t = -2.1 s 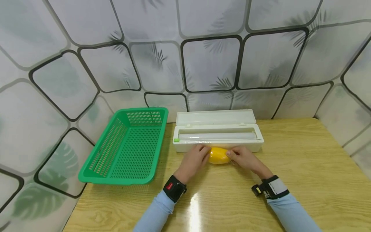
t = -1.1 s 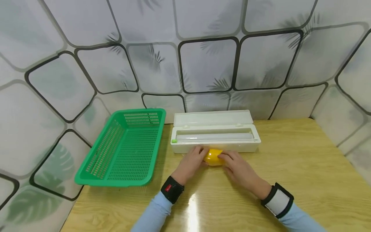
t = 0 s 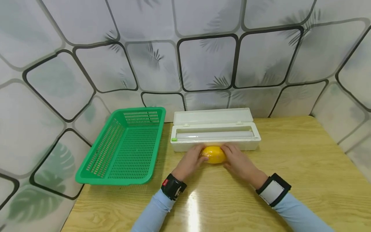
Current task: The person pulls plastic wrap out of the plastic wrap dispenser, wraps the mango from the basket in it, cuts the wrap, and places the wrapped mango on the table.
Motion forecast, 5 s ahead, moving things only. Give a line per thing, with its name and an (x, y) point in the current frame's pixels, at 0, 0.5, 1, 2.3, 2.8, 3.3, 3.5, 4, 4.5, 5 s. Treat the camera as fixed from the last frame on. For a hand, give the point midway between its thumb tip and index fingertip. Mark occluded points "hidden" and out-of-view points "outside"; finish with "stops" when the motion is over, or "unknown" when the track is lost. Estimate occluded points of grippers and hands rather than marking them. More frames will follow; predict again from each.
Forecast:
clear plastic wrap sheet: (214, 150) (214, 150) (214, 150) (214, 152) (214, 152) (214, 152) (213, 152) (211, 152) (208, 153) (205, 154)
left hand: (208, 152) (208, 152) (207, 151) (207, 158) (206, 159) (206, 158) (206, 158) (205, 157) (205, 155) (199, 154)
right hand: (223, 156) (221, 155) (222, 156) (222, 153) (222, 153) (221, 154) (221, 154) (217, 155) stops

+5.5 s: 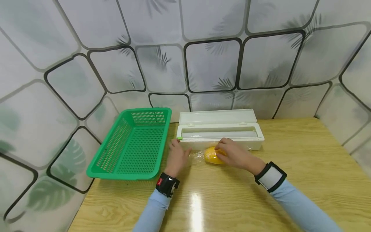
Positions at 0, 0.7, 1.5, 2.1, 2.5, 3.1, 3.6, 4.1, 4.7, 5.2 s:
right hand: (215, 153) (185, 137) (182, 139) (184, 138) (188, 139) (192, 139) (194, 138) (196, 139) (202, 139) (205, 138)

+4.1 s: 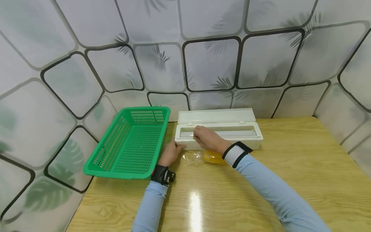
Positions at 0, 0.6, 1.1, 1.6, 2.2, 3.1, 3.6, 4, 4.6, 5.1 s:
right hand: (195, 138) (200, 138) (203, 138) (206, 138) (209, 138) (213, 138) (213, 138) stops

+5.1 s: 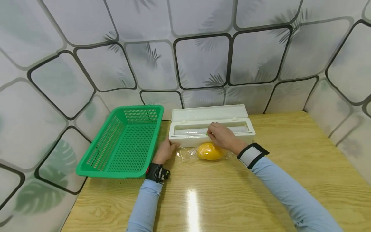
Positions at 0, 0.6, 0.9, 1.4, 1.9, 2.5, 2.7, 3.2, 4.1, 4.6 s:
right hand: (209, 135) (210, 135) (210, 134) (211, 135) (211, 135) (212, 135) (213, 135) (214, 135) (217, 134) (219, 134)

